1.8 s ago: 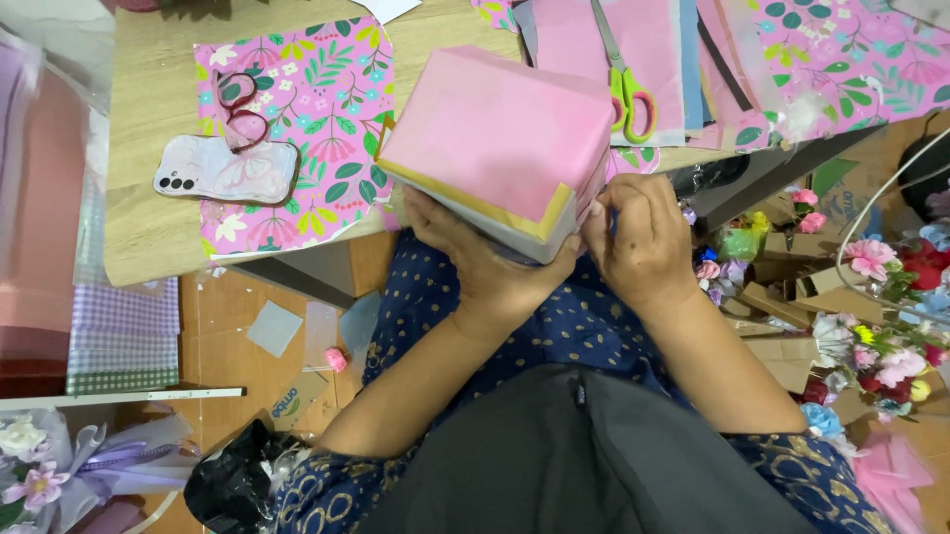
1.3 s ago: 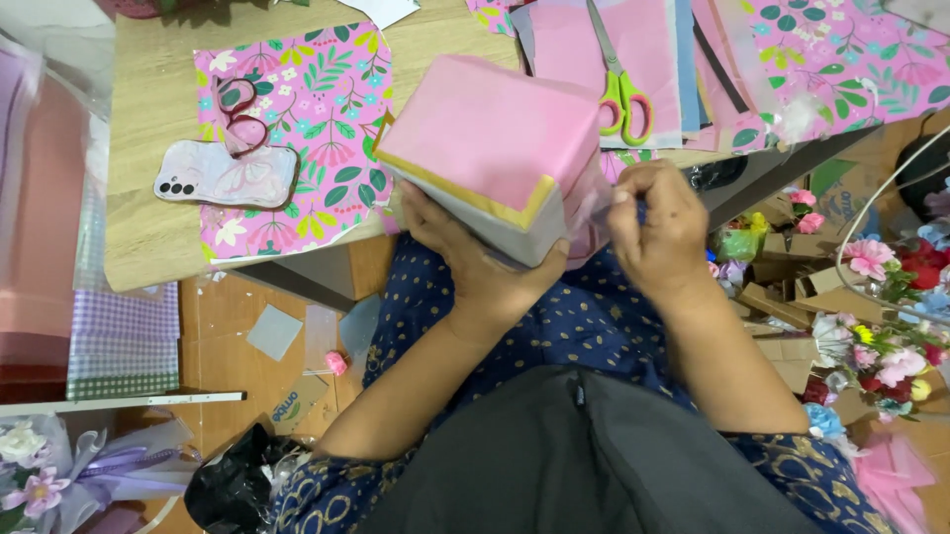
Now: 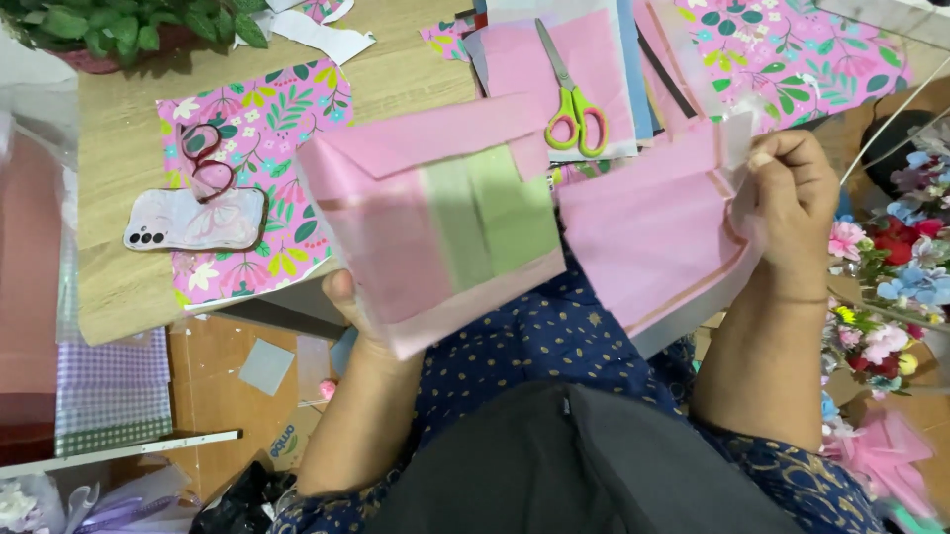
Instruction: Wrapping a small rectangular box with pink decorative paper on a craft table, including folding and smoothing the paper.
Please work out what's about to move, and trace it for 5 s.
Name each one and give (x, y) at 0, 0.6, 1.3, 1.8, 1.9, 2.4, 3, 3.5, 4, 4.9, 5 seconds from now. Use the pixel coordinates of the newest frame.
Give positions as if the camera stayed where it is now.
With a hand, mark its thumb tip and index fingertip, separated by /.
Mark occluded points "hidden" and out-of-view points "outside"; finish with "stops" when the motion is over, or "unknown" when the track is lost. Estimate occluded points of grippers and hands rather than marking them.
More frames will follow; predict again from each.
box wrapped in pink and white paper: (433, 220) (349, 140) (368, 121) stops
pink paper sheet with translucent border: (661, 230) (680, 126) (626, 141) (619, 171) (619, 172) (597, 178) (526, 188) (551, 208) (567, 208) (635, 292) (632, 293)
left hand: (347, 276)/(382, 230) (412, 189)/(290, 161) (425, 180)/(331, 145) (531, 511)/(620, 483) (560, 527)/(639, 489) (677, 440)/(702, 413) (587, 255)/(573, 254) (566, 259)/(558, 260) (566, 265)/(562, 277) (600, 326)/(597, 330) (586, 319)/(586, 320)
right hand: (766, 160)/(758, 157) (785, 141)/(788, 149) (733, 139)/(734, 146) (730, 160)/(727, 160) (729, 159)/(728, 159) (708, 169)/(708, 171) (628, 198)/(623, 204) (782, 113)/(784, 117) (732, 138)/(738, 138) (733, 240)/(605, 195) (703, 269)/(607, 243)

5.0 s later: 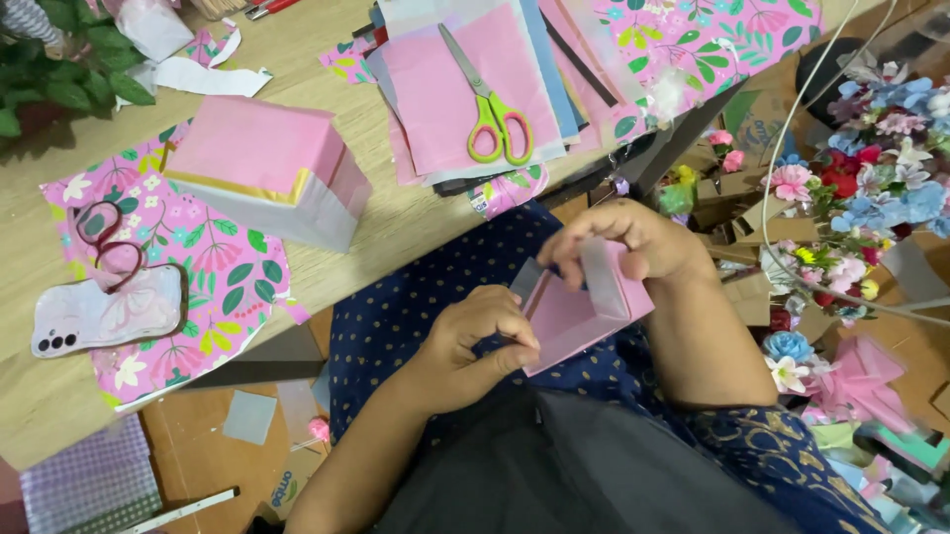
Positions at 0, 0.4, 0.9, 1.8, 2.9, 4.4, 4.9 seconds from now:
pink paper sheet with translucent border: (582, 310) (578, 266) (542, 269) (531, 304) (519, 319) (501, 300) (458, 273)
left hand: (538, 350)/(539, 350) (497, 310)/(507, 299) (505, 307)/(517, 310) (513, 314)/(516, 306) (497, 313)/(507, 323) (495, 297)/(465, 237) (506, 311)/(453, 244)
right hand: (648, 275)/(551, 255) (615, 233)/(623, 219) (635, 237)/(640, 150) (550, 319)/(547, 315) (547, 333)/(515, 267) (539, 270)/(537, 236) (491, 367)/(518, 269)

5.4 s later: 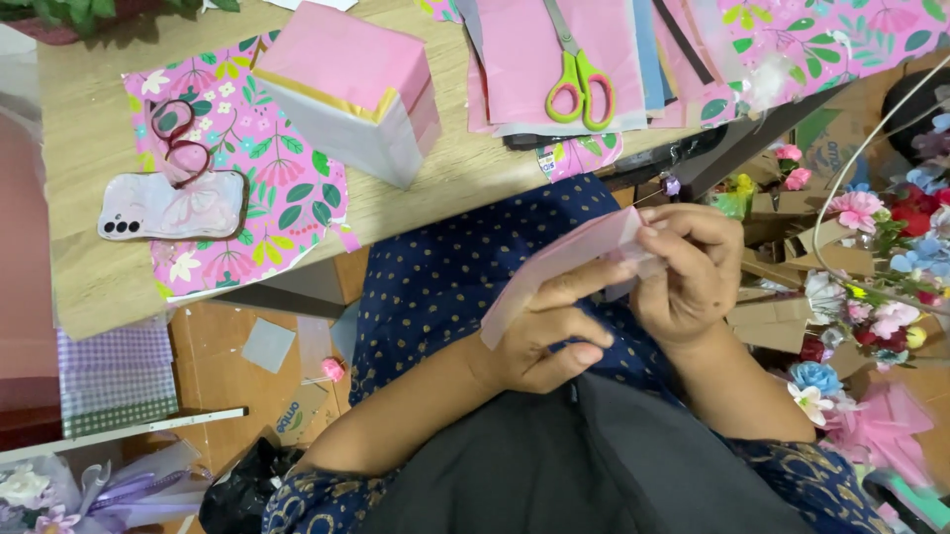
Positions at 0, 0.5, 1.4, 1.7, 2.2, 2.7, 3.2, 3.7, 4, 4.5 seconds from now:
pink paper sheet with translucent border: (564, 264) (531, 259) (495, 246) (507, 257) (545, 214) (539, 244) (545, 250) (540, 253) (522, 205) (515, 236)
left hand: (601, 358)/(615, 345) (562, 260)/(590, 264) (572, 252)/(595, 255) (535, 245)/(569, 276) (540, 233)/(585, 235) (540, 238)/(575, 235) (543, 243)/(586, 226) (540, 246)/(583, 242) (538, 244)/(576, 243) (562, 259)/(577, 243)
right hand: (650, 248)/(642, 231) (617, 250)/(623, 251) (587, 258)/(598, 250) (578, 306)/(606, 265) (602, 264)/(620, 265) (586, 240)/(595, 248) (596, 227)/(606, 241) (607, 227)/(608, 238) (632, 245)/(655, 231) (593, 264)/(595, 259)

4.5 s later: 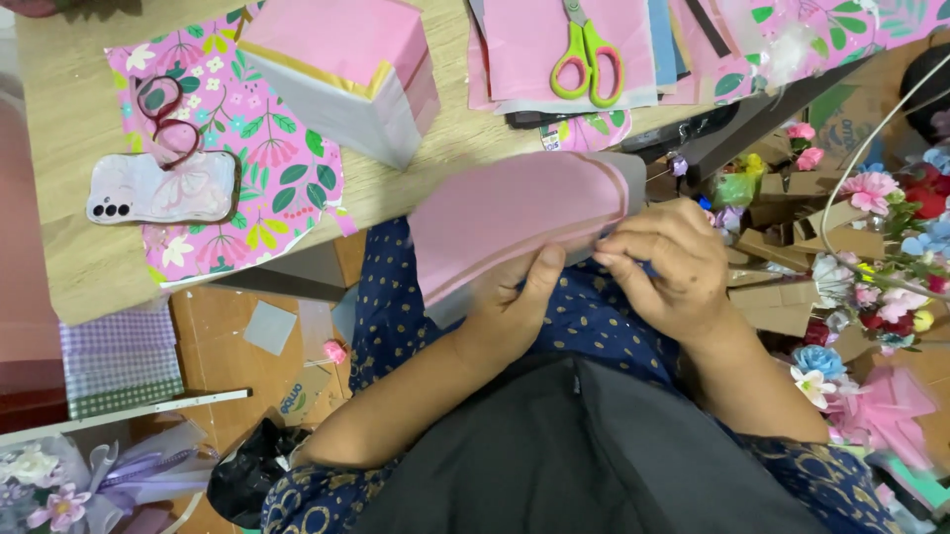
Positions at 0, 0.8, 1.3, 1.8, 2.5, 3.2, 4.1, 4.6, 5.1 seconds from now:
pink paper sheet with translucent border: (517, 223) (581, 211) (574, 262) (540, 304) (568, 168) (531, 133) (519, 121) (494, 123) (514, 137)
left hand: (565, 247)/(581, 230) (587, 274)/(595, 265) (543, 251)/(577, 245) (496, 240)/(521, 241) (501, 208)/(519, 210) (454, 196)/(480, 202) (444, 204)/(474, 210) (434, 216)/(450, 181) (445, 218)/(468, 182)
right hand: (597, 251)/(599, 246) (693, 151)/(699, 149) (758, 93)/(770, 70) (681, 290)/(567, 165) (684, 159)/(642, 107) (679, 192)/(686, 98) (652, 186)/(671, 175) (806, 41)/(816, 49) (763, 80)/(780, 51)

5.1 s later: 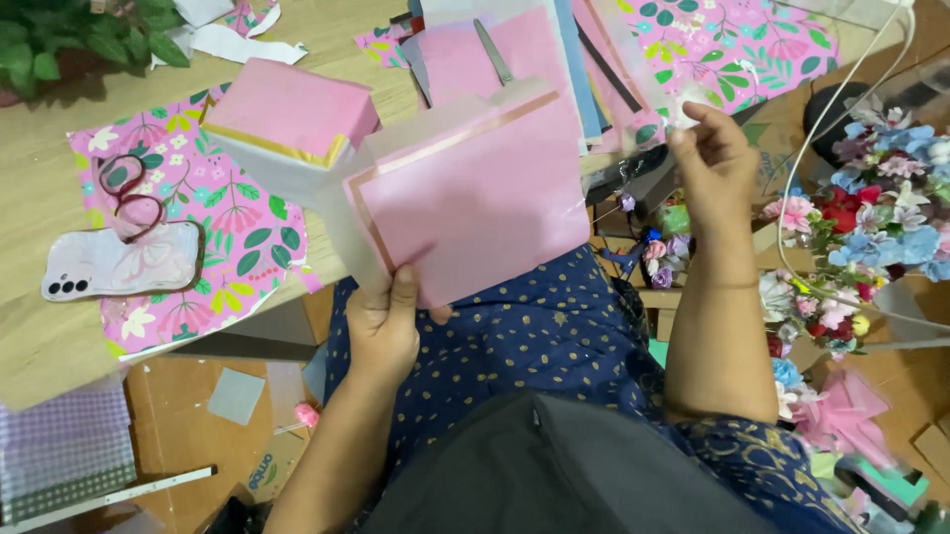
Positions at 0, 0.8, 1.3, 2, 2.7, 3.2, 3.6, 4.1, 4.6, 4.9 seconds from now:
pink paper sheet with translucent border: (463, 196) (482, 141) (446, 241) (453, 253) (481, 249) (481, 245) (483, 206) (337, 108) (504, 44) (503, 72)
green and pink handled scissors: (494, 53) (494, 53) (494, 53) (494, 53) (494, 53) (494, 53) (494, 53) (494, 53) (521, 138) (591, 54)
left hand: (406, 273)/(426, 238) (515, 272)/(516, 279) (511, 275)/(505, 305) (530, 292)/(526, 279) (460, 276)/(463, 268) (415, 255)/(424, 211) (396, 245)/(398, 218) (341, 207)/(310, 174) (498, 124)/(502, 107) (497, 148)/(504, 129)
right hand: (673, 132)/(683, 108) (544, 249)/(540, 251) (529, 290)/(539, 284) (545, 288)/(554, 289) (720, 98)/(731, 98) (692, 113)/(714, 96) (553, 227)/(556, 226) (597, 118)/(608, 115) (509, 151)/(539, 127) (575, 118)/(597, 74)

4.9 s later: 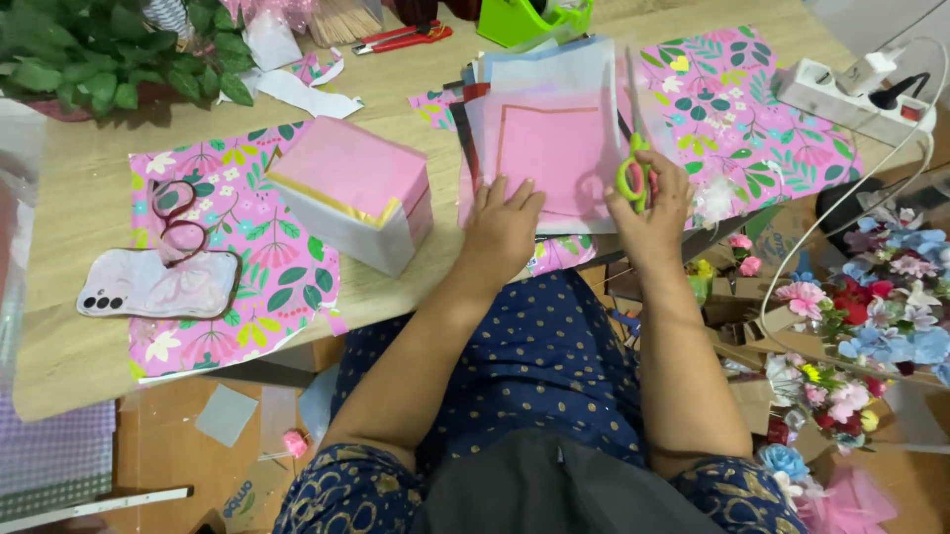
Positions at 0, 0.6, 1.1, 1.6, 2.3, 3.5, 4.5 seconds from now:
box wrapped in pink and white paper: (350, 193) (352, 183) (427, 247) (501, 360) (521, 309) (490, 274) (488, 279)
green and pink handled scissors: (637, 153) (566, 175) (565, 190) stops
left hand: (531, 215)/(540, 199) (432, 216)/(318, 174) (403, 277)/(307, 168) (431, 325)/(501, 256) (491, 292)/(468, 236) (490, 296)/(418, 225) (501, 297)/(426, 232)
right hand: (609, 198)/(635, 161) (554, 216)/(579, 171) (524, 266)/(534, 217) (546, 284)/(540, 273) (574, 292)/(611, 247) (548, 303)/(593, 233) (539, 311)/(575, 238)

